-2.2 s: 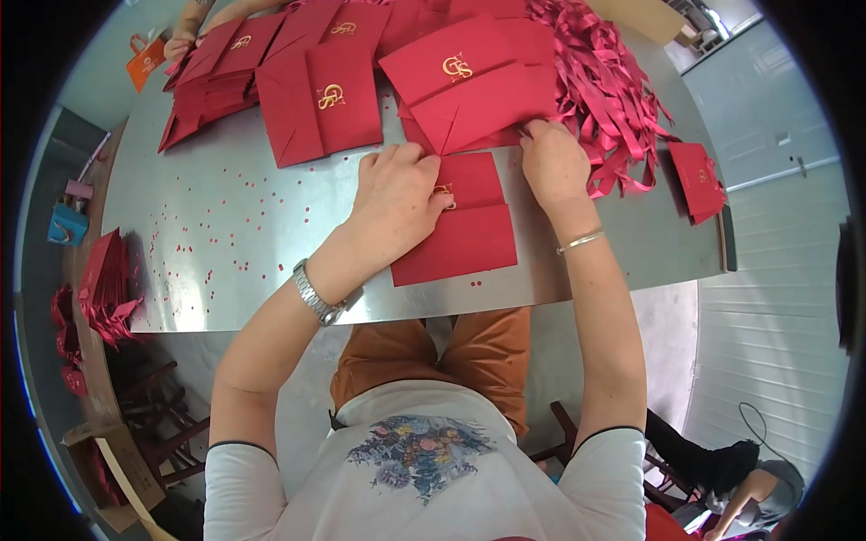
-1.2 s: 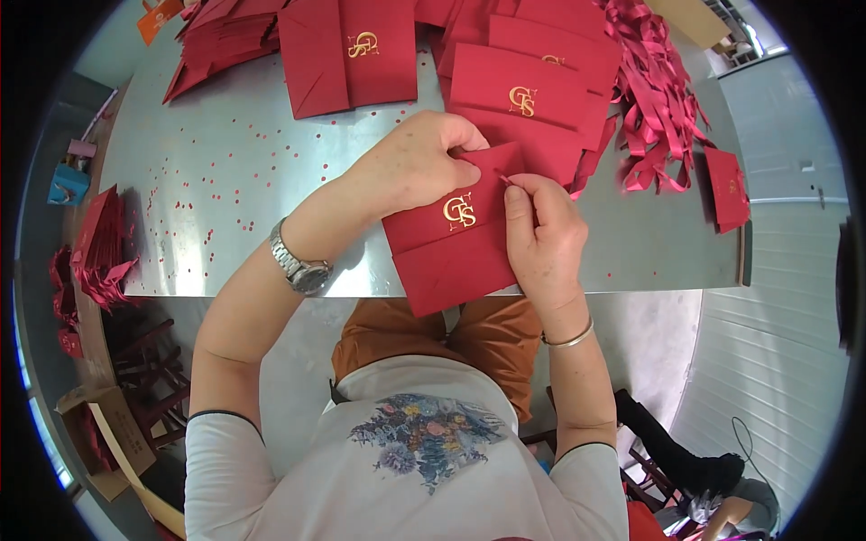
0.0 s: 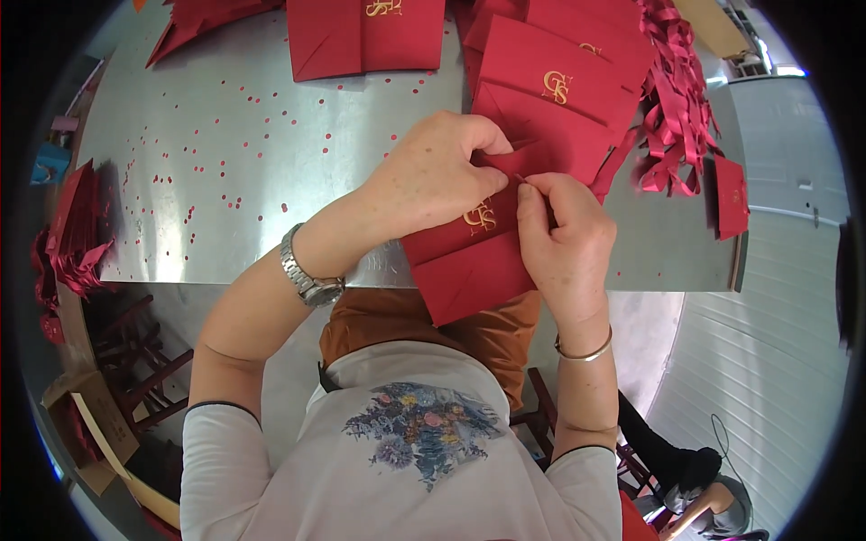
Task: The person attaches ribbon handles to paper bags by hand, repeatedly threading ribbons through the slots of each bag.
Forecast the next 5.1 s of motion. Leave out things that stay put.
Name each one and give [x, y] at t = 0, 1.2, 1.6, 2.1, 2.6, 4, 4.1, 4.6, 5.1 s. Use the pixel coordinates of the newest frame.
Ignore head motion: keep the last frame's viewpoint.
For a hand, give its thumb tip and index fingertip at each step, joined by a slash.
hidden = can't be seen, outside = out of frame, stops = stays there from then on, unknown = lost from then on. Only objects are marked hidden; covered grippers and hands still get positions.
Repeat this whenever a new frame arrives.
left hand: [494, 177]/[498, 158] [485, 180]/[492, 160] [479, 175]/[489, 159] [479, 175]/[494, 170] [482, 179]/[499, 169] [479, 182]/[490, 166] [478, 181]/[491, 165] [486, 180]/[506, 164] [487, 155]/[501, 154]

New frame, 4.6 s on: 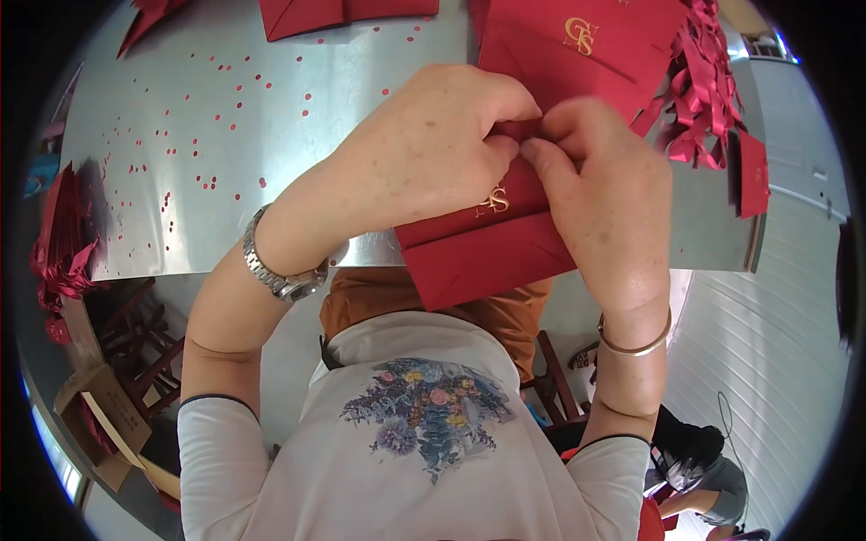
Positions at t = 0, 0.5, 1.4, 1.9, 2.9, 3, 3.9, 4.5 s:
red paper bag with gold logo: [484, 222] [477, 224] [480, 231] [482, 206] [465, 193] [465, 195] [512, 196] [509, 219]
pink-red satin ribbon: [647, 119] [649, 132] [536, 172] [560, 148] [569, 146] [565, 149] [608, 167] [625, 172]
left hand: [498, 140]/[521, 122] [499, 110]/[515, 110] [410, 147]/[411, 127] [399, 167]/[386, 152] [377, 150]/[370, 141] [380, 149]/[370, 141] [463, 144]/[447, 130] [502, 160]/[499, 146]
right hand: [535, 144]/[555, 143] [529, 154]/[555, 140] [522, 180]/[542, 152] [607, 181]/[625, 148] [696, 216]/[691, 213] [702, 229]/[695, 225] [517, 212]/[550, 218] [550, 166]/[558, 178]

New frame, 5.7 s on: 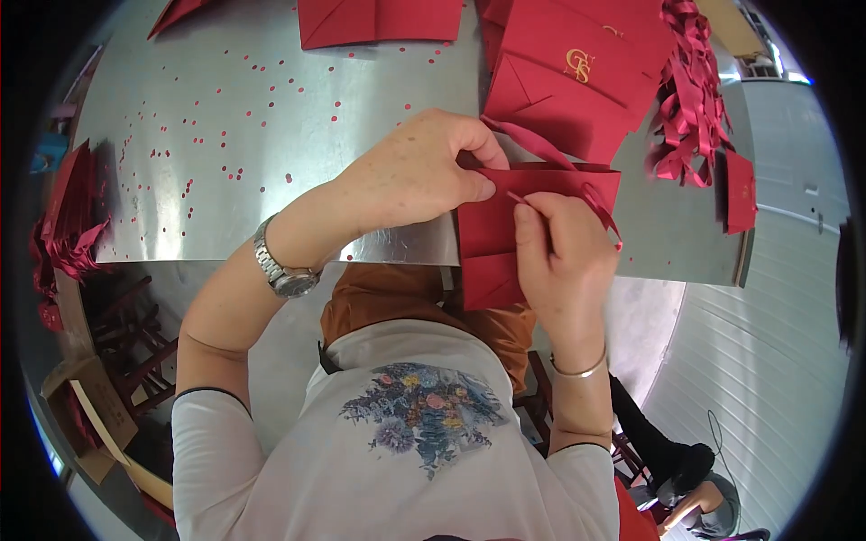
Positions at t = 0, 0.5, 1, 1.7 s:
right hand: [526, 205]/[532, 204] [507, 200]/[519, 215] [517, 191]/[529, 208] [530, 191]/[538, 199]

